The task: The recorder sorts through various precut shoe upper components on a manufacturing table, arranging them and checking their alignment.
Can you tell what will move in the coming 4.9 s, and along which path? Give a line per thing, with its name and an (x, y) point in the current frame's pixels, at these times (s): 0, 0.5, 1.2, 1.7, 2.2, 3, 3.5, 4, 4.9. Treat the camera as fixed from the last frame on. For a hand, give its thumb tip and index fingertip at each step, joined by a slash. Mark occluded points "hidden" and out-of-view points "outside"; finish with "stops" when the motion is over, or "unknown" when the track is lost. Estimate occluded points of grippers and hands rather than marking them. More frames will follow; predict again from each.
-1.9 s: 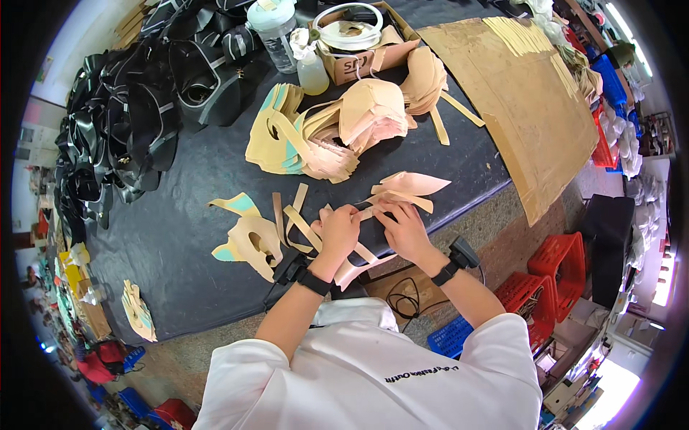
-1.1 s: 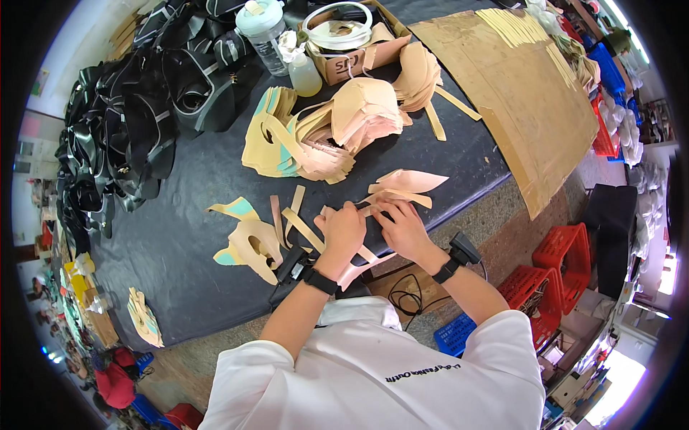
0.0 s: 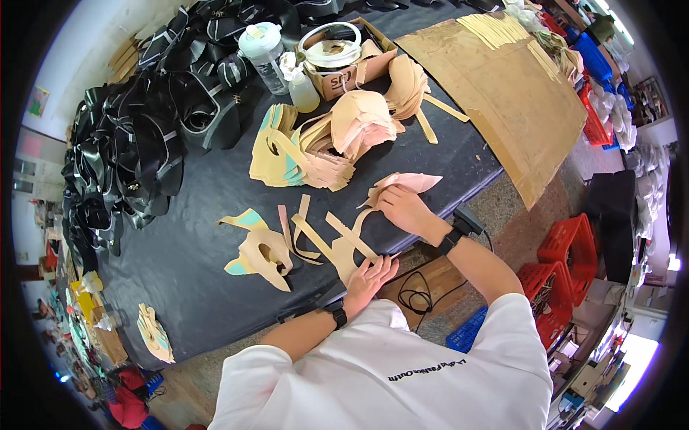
beige shoe upper with teal patches, straps and toe piece: (349, 245) (375, 228) (302, 172) (288, 190) (286, 199) (268, 193) (289, 169) (291, 168) (295, 163)
left hand: (383, 277)/(394, 261) (368, 267)/(378, 247) (273, 179)/(284, 165) (271, 204)/(275, 181) (265, 207)/(269, 182) (228, 174)/(257, 154) (254, 145)/(262, 140) (256, 138)/(267, 128) (267, 137)/(266, 130)
right hand: (384, 210)/(381, 206) (396, 204)/(391, 202) (348, 98)/(350, 97) (364, 96)/(365, 95) (361, 110)/(365, 102) (344, 115)/(336, 94) (308, 189)/(317, 185) (301, 198)/(315, 191) (337, 182)/(344, 183)

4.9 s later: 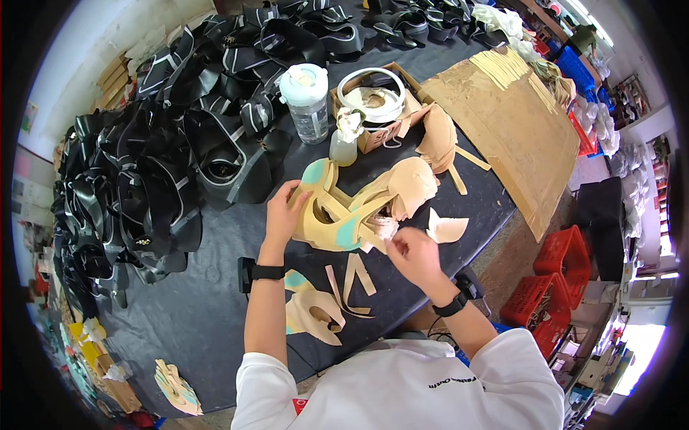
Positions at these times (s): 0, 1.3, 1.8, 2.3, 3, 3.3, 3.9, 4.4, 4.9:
left hand: (305, 192)/(302, 184) (315, 219)/(294, 187) (448, 358)/(449, 337) (422, 368)/(411, 363) (379, 361)/(383, 363) (381, 359)/(383, 361) (397, 352)/(399, 352) (388, 347)/(388, 341) (294, 335)/(286, 326)
right hand: (389, 243)/(396, 244) (399, 224)/(394, 212) (497, 294)/(496, 289) (509, 319)/(506, 316) (475, 331)/(469, 330) (470, 326)/(464, 325) (474, 283)/(468, 285) (454, 281)/(448, 285) (360, 313)/(352, 306)

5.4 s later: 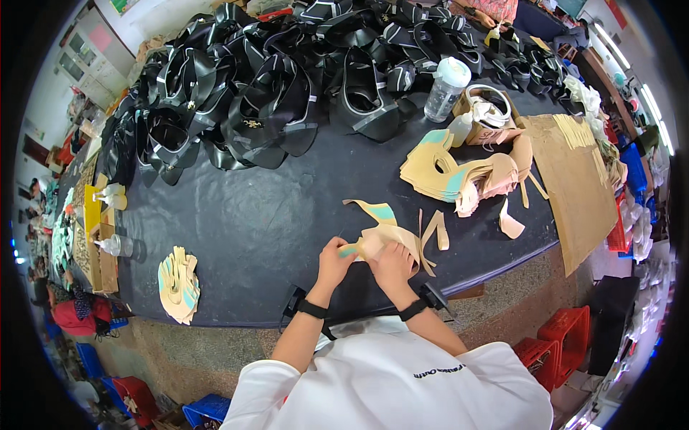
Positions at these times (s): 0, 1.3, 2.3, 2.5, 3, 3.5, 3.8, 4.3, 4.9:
curved beige shoe upper cutout with teal patches: (366, 247) (212, 261) (216, 238) (216, 238) (224, 233) (320, 292) (317, 298) (292, 296) (271, 294)
curved beige shoe upper cutout with teal patches: (390, 226) (372, 285) (339, 285) stops
narrow beige strap: (420, 231) (420, 231) (420, 231) (420, 231) (407, 251) (413, 258) stops
left hand: (354, 255)/(347, 249) (182, 251)/(178, 248) (325, 282)/(298, 257) (296, 270)/(266, 255) (227, 246)/(224, 243) (314, 294)/(305, 298) (306, 304)/(307, 291) (271, 292)/(269, 278) (260, 294)/(243, 290)
right hand: (370, 259)/(386, 249) (398, 276)/(386, 261) (406, 247)/(413, 231) (415, 233)/(428, 215) (416, 256)/(422, 240) (348, 282)/(357, 267) (335, 309)/(337, 311) (304, 295)/(302, 287) (396, 247)/(400, 242)

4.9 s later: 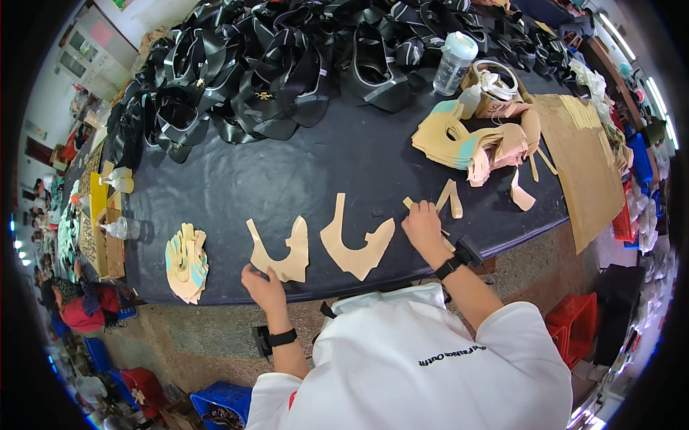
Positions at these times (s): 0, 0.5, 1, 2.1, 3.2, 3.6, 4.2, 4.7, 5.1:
narrow beige strap: (426, 223) (418, 218) (373, 241) (377, 253) (357, 283) (341, 214) (329, 219) stops
left hand: (270, 268)/(252, 264) (385, 239)/(383, 227) (374, 237)/(369, 228) (381, 246)/(381, 242) (379, 259)/(382, 273) (342, 220)/(341, 215) (342, 337)/(340, 335) (332, 345)/(331, 338) (345, 330)/(344, 319)
right hand: (408, 217)/(412, 211) (403, 219)/(408, 216) (382, 242)/(383, 236) (388, 243)/(388, 237) (390, 266)/(385, 262) (397, 253)/(389, 245) (393, 312)/(395, 308) (374, 304)/(376, 302) (402, 340)/(387, 334)

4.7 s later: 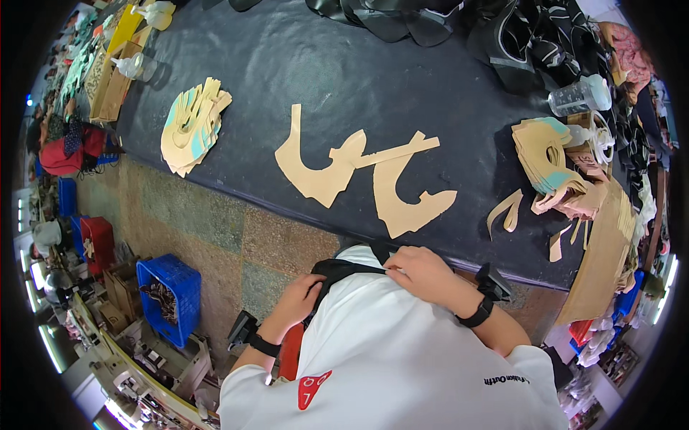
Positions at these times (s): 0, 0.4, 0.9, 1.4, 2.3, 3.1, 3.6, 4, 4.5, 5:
left hand: (318, 286)/(318, 276) (346, 281)/(350, 269) (364, 284)/(372, 272) (373, 281)/(379, 274) (312, 276)/(317, 266) (413, 293)/(428, 289) (407, 312)/(420, 313) (378, 277)/(384, 273) (345, 279)/(345, 272) (346, 286)/(352, 278)
right hand: (394, 272)/(395, 269) (410, 329)/(397, 315) (406, 286)/(399, 282) (383, 284)/(385, 277) (394, 282)/(388, 275) (435, 367)/(430, 343) (403, 343)/(408, 331) (402, 349)/(404, 339) (412, 346)/(409, 339) (437, 297)/(434, 288)

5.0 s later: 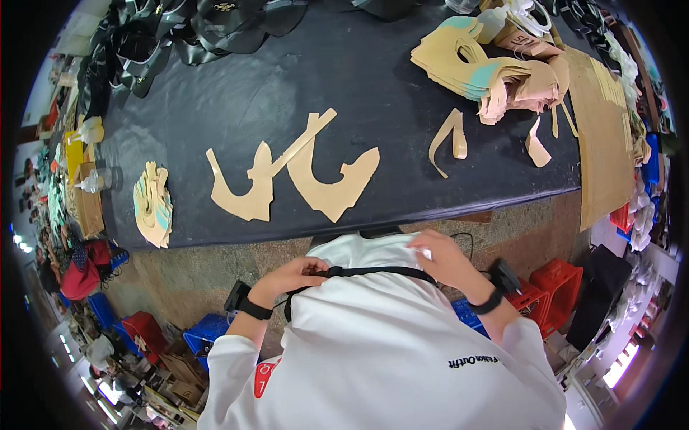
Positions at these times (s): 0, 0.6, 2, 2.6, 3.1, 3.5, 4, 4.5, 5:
left hand: (323, 281)/(329, 272) (334, 274)/(338, 268) (341, 269)/(347, 255) (307, 260)/(314, 260) (302, 267)/(310, 253) (358, 267)/(358, 254) (355, 269)/(355, 254) (342, 274)/(343, 257) (327, 278)/(332, 262)
right hand: (415, 259)/(409, 252) (343, 268)/(347, 265) (352, 265)/(345, 255) (343, 264)/(343, 255) (360, 259)/(359, 252) (361, 262)/(362, 265) (366, 255)/(366, 258) (367, 259)/(370, 263) (368, 261)/(372, 265)

